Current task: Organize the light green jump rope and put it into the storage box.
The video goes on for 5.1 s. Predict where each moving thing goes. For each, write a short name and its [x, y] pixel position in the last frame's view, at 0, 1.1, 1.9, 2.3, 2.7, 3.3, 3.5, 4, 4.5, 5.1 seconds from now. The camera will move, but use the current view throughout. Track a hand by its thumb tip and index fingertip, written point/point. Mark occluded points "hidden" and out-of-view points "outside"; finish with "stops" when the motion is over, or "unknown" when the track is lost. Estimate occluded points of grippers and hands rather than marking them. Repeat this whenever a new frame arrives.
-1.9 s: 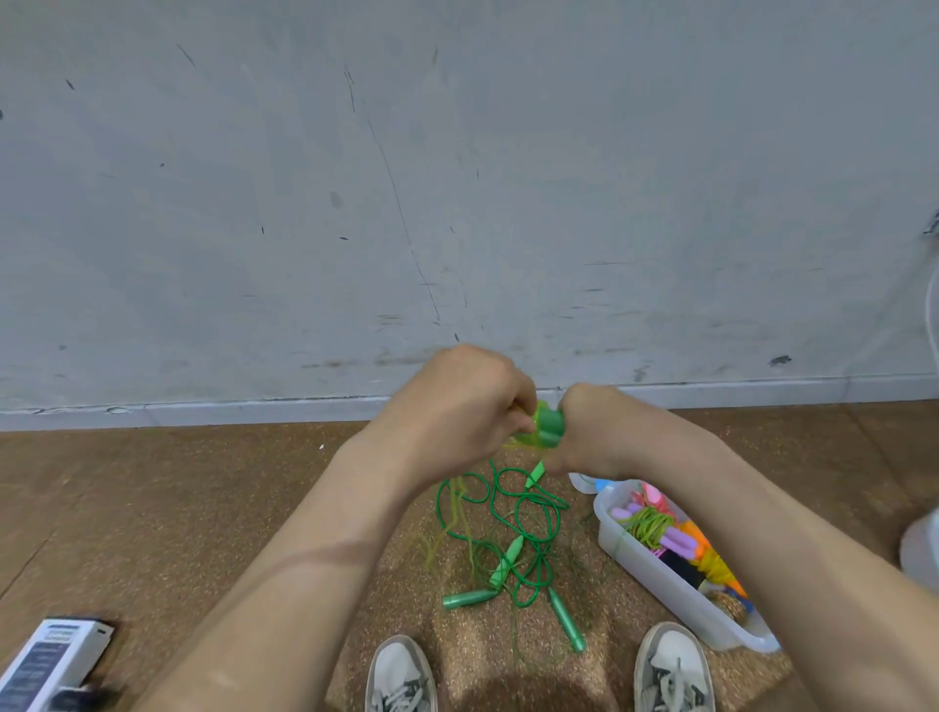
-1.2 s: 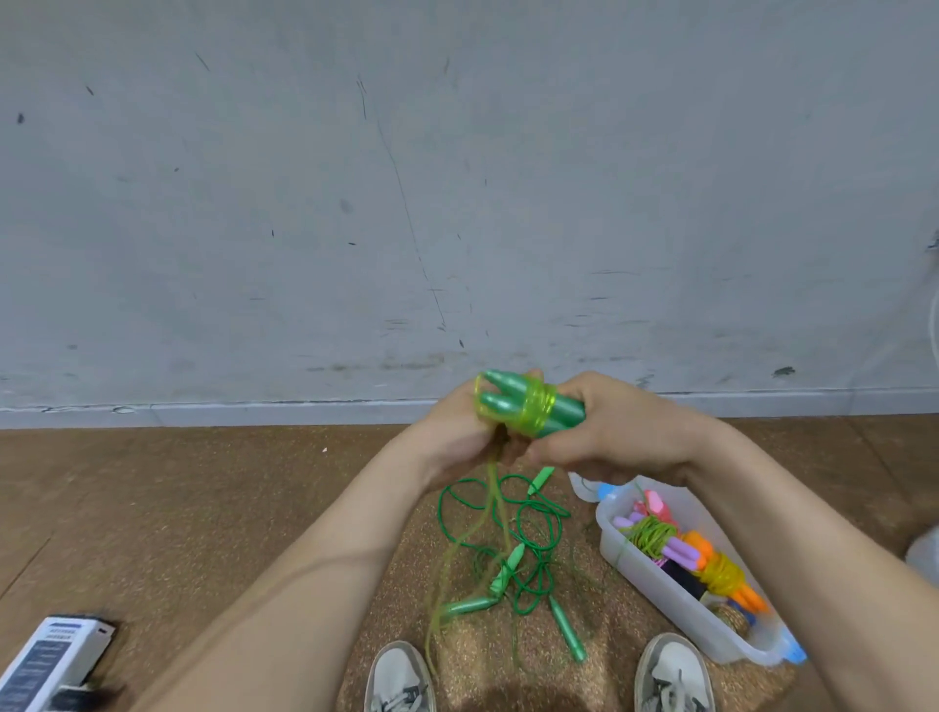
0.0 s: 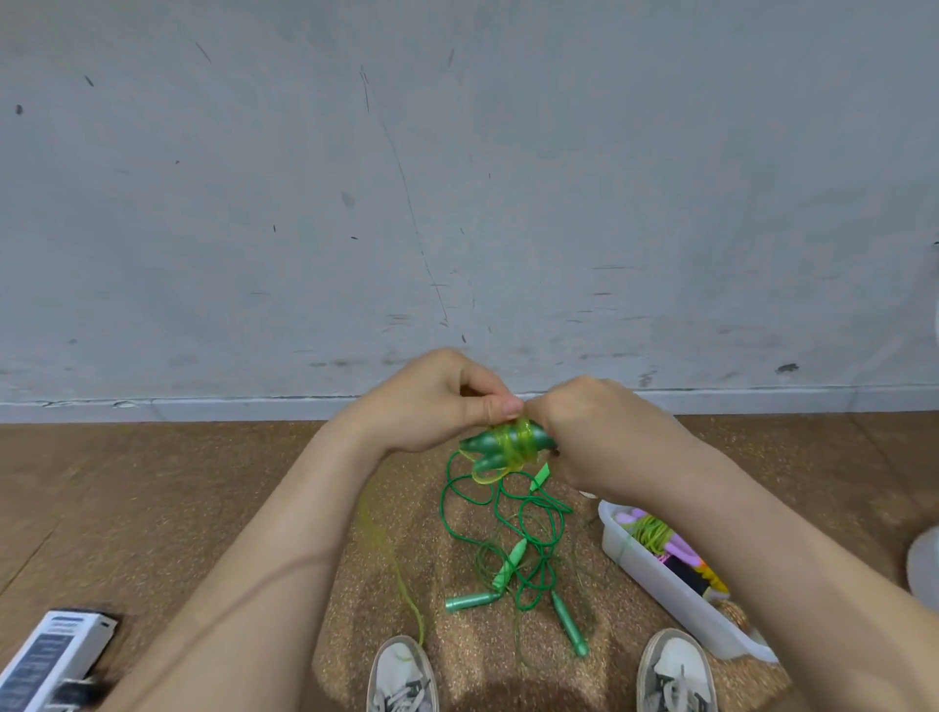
jump rope with yellow-green cord and green handles: [511, 445] [564, 356] [503, 449] [492, 424] [513, 370] [571, 397] [536, 450] [508, 453] [548, 367] [510, 457]
left hand: [531, 414]/[527, 421] [540, 397]/[542, 391] [535, 418]/[518, 416] [519, 391]/[523, 415] [515, 375]/[521, 398] [553, 401]/[555, 394] [561, 426]/[551, 406] [536, 413]/[513, 418] [544, 401]/[545, 434] [534, 421]/[517, 403]
right hand: [538, 428]/[517, 412] [599, 385]/[594, 378] [530, 434]/[524, 420] [515, 436]/[492, 416] [531, 409]/[526, 368] [558, 414]/[570, 391] [556, 472]/[547, 440] [497, 508]/[494, 438] [583, 325]/[557, 374] [509, 385]/[517, 447]

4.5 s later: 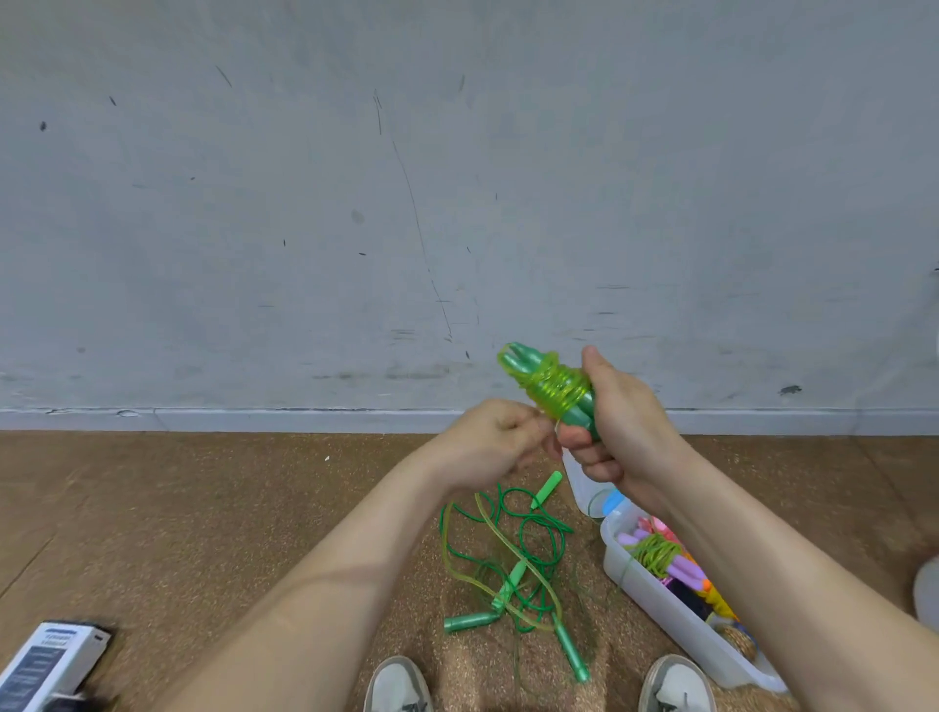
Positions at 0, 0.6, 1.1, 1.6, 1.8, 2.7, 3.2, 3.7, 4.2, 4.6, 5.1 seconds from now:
jump rope with yellow-green cord and green handles: [553, 388] [515, 476] [519, 450] [561, 391] [537, 439] [519, 426] [552, 402] [574, 390] [562, 392] [568, 391] [548, 394]
left hand: [548, 421]/[550, 454] [539, 441]/[522, 423] [522, 407]/[508, 418] [549, 424]/[532, 434] [531, 416]/[535, 406] [504, 387]/[504, 383] [503, 386]/[522, 361] [558, 376]/[557, 355] [577, 387]/[574, 356] [561, 405]/[555, 377] [518, 327]/[522, 311]
right hand: [588, 347]/[562, 395] [514, 405]/[521, 467] [500, 403]/[512, 444] [564, 371]/[582, 384] [534, 419]/[541, 428] [505, 432]/[504, 415] [543, 360]/[519, 382] [566, 359]/[530, 391] [550, 363]/[527, 404] [552, 352]/[524, 401] [542, 352]/[515, 396]

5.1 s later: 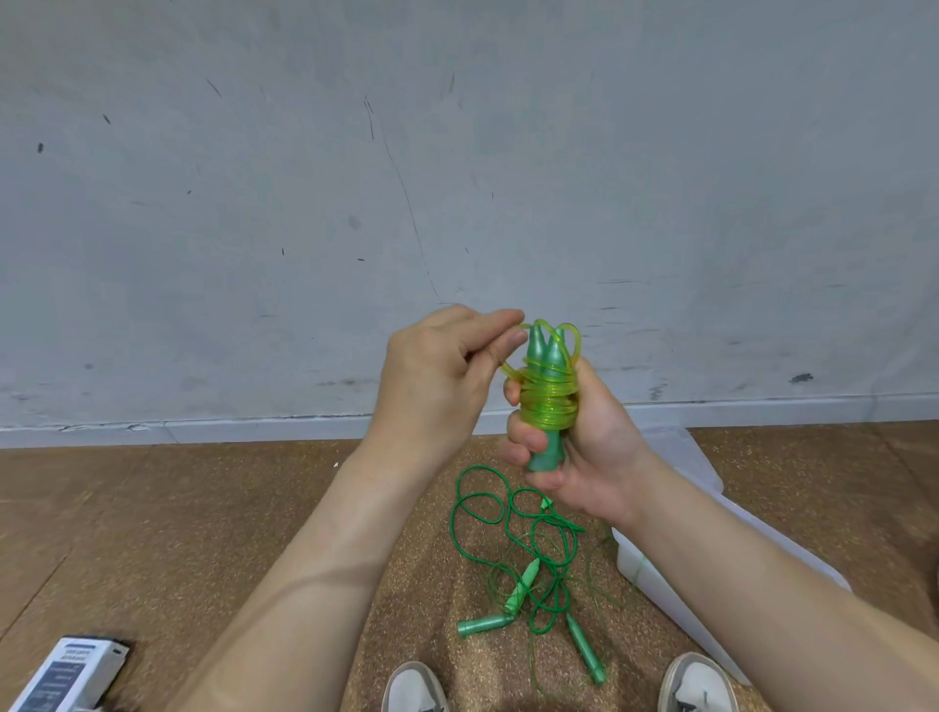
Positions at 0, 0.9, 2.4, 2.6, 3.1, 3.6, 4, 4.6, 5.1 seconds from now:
jump rope with yellow-green cord and green handles: [549, 396] [533, 409] [560, 448] [546, 444] [590, 452] [662, 473] [750, 516] [759, 615] [745, 614]
left hand: [515, 329]/[519, 313] [512, 352]/[516, 340] [549, 440]/[517, 429] [530, 431]/[512, 425] [599, 480]/[570, 424] [656, 494]/[634, 461] [747, 517]/[722, 510] [745, 607]/[733, 606] [730, 610]/[727, 611]
right hand: [541, 354]/[515, 400] [525, 375]/[499, 416] [536, 398]/[534, 443] [527, 427]/[531, 443] [584, 422]/[590, 460] [650, 427]/[637, 455] [777, 515]/[763, 488] [782, 591]/[774, 575] [758, 621]/[755, 618]

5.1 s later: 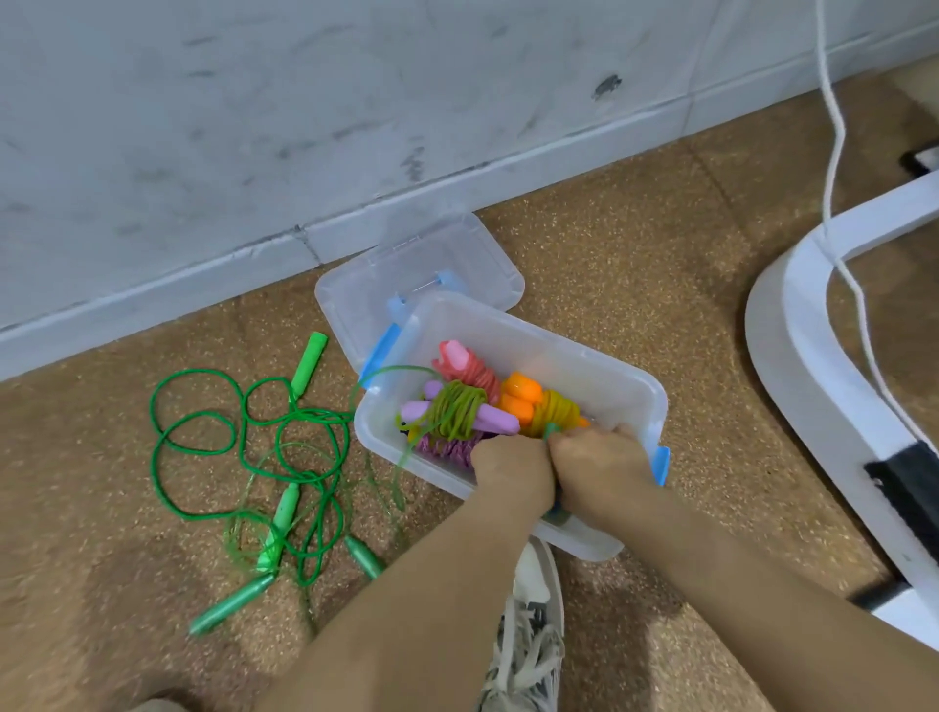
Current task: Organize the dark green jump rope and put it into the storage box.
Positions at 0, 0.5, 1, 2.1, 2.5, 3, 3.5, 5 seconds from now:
jump rope with translucent green cord and metallic green handles: [298, 555] [298, 555] [313, 608] hidden hidden hidden hidden hidden
left hand: [534, 465]/[532, 462] [372, 489]/[384, 490] [267, 591]/[260, 610] unknown
right hand: [565, 468]/[563, 462] [400, 461]/[383, 478] [338, 573]/[341, 521] unknown

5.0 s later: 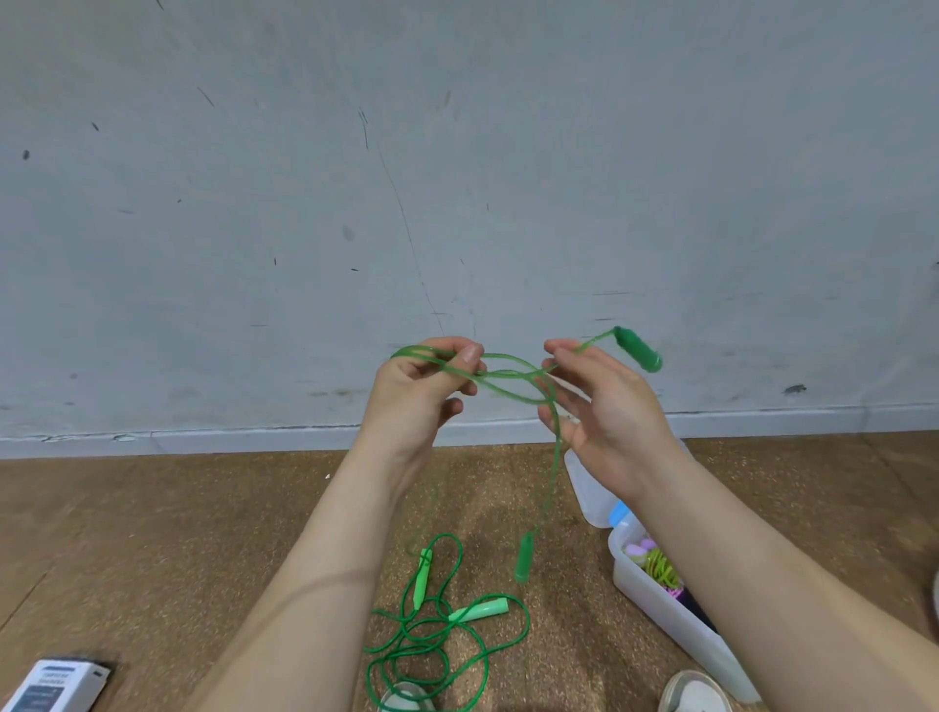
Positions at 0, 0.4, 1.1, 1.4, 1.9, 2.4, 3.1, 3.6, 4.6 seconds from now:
jump rope with translucent green cord and metallic green handles: [516, 382] [502, 400] [479, 411] [484, 404] [468, 395] [483, 414] [474, 426] [514, 441] [508, 460]
left hand: [477, 353]/[480, 355] [477, 365]/[482, 359] [503, 397]/[501, 355] [483, 418]/[497, 335] [473, 424]/[509, 336] [455, 334]/[477, 334] [441, 332]/[452, 333] [479, 353]/[506, 382] [447, 323]/[467, 339]
right hand: [549, 352]/[543, 346] [521, 375]/[509, 381] [499, 443]/[490, 439] [500, 437]/[495, 465] [523, 407]/[508, 370] [584, 367]/[580, 332] [500, 436]/[479, 433] [504, 397]/[488, 432] [492, 444]/[483, 450]

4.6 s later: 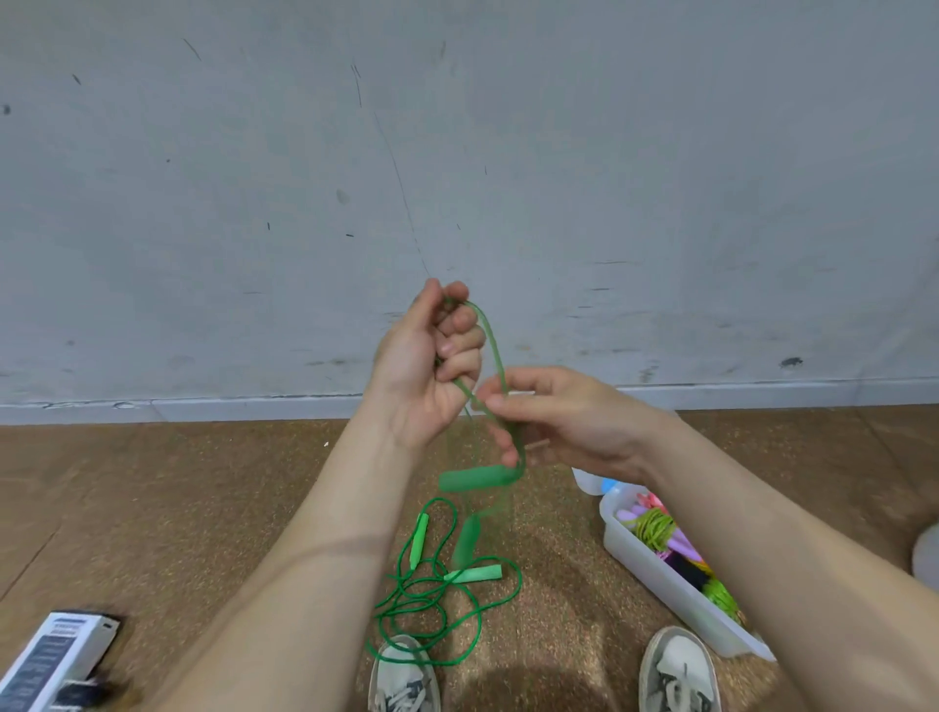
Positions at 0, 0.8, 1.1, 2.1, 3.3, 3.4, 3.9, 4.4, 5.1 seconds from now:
jump rope with translucent green cord and metallic green handles: [499, 418] [556, 420] [544, 405] [534, 372] [557, 428] [561, 432] [541, 486] [512, 460] [590, 365]
left hand: [440, 282]/[458, 297] [577, 438]/[568, 420] [542, 400]/[544, 399] [550, 364]/[539, 371] [540, 419]/[540, 420] [556, 436]/[552, 427] [555, 483]/[542, 464] [551, 428]/[510, 450] [554, 405]/[543, 413]
right hand: [483, 402]/[473, 408] [560, 324]/[543, 345] [578, 328]/[550, 352] [502, 414]/[501, 419] [544, 450]/[571, 443] [536, 471]/[578, 459] [529, 539]/[582, 496] [504, 471]/[533, 496] [582, 349]/[590, 363]

